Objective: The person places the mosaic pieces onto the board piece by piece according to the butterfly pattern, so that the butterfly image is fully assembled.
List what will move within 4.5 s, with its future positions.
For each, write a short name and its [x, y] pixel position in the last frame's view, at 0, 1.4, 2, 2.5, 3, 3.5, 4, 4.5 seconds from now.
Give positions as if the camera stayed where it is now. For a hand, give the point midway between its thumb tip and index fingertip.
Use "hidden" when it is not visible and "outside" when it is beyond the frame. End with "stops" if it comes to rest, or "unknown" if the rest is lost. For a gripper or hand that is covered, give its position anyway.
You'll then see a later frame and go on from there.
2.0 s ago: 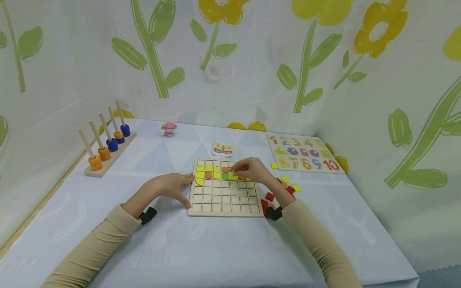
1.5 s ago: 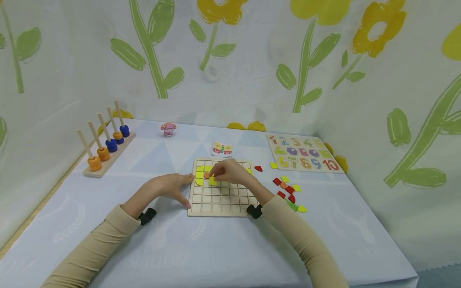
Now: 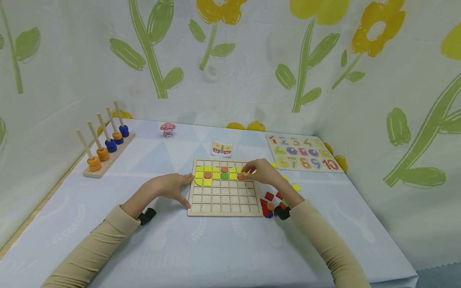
yellow square tile: hidden [284, 177] [243, 173] [219, 181] stops
right hand: [241, 176] [282, 176] [242, 173] [218, 179] [217, 181] [225, 175] [257, 183] [283, 201]

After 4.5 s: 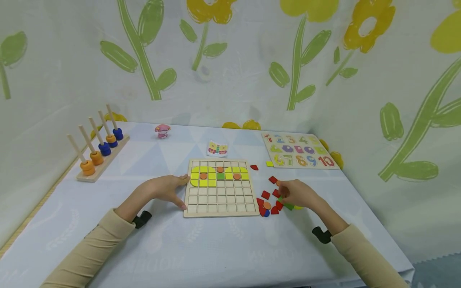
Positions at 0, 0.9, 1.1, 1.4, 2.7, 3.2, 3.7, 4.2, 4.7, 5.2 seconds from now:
green square tile: [283, 200] [267, 192] [247, 190] [231, 185] [221, 183] stops
yellow square tile: [269, 164] [269, 164] [269, 164] [269, 164] [269, 164] [269, 164] [270, 165] [269, 166] [251, 172] [233, 181]
right hand: [278, 200] [264, 193] [245, 188] [229, 183] [235, 178] [264, 170] [267, 169] [267, 167] [249, 171] [231, 180]

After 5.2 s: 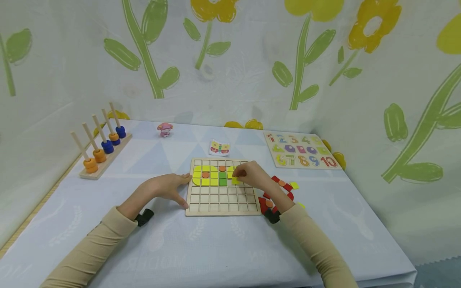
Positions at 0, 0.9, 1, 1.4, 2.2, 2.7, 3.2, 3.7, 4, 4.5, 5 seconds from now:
yellow square tile: [295, 185] [295, 185] [295, 185] [295, 185] [295, 186] [293, 186] [265, 182] [242, 184] stops
right hand: [233, 179] [232, 181] [235, 181] [257, 183] [291, 188] [290, 187] [263, 183] [240, 181] [238, 180] [239, 182] [249, 184]

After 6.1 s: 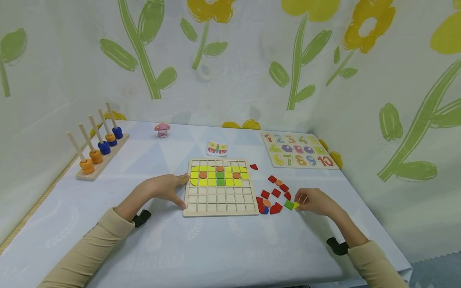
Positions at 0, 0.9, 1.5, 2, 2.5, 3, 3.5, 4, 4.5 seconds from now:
yellow quarter-circle tile: [296, 206] [283, 193] [252, 185] [245, 183] stops
red quarter-circle tile: [254, 166] [254, 166] [254, 166] [254, 166] [254, 166] [254, 166] [254, 167] [257, 170] [244, 174]
right hand: [295, 208] [280, 193] [250, 184] [244, 182] [242, 185] [249, 173] [252, 169] [254, 173] [242, 174]

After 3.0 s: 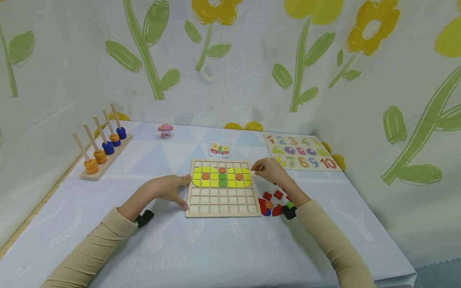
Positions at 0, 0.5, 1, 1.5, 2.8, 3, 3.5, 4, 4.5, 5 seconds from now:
red quarter-circle tile: [258, 168] [256, 169] [259, 171] [247, 176] [196, 191] stops
right hand: [252, 174] [255, 170] [256, 175] [244, 175] [194, 190] [195, 191] [206, 189] [243, 190] [265, 197] [266, 196]

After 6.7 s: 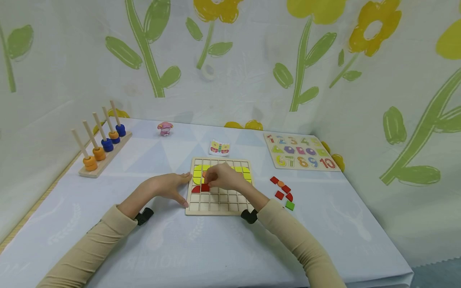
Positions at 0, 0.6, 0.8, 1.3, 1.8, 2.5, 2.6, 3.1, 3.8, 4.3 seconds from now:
red square tile: [274, 180] [274, 180] [274, 180] [274, 180] [274, 180] [273, 179] [271, 179] [246, 181] [216, 191] [215, 189]
right hand: [205, 186] [207, 189] [213, 188] [246, 186] [271, 181] [270, 180] [268, 178] [245, 180] [214, 188] [214, 190]

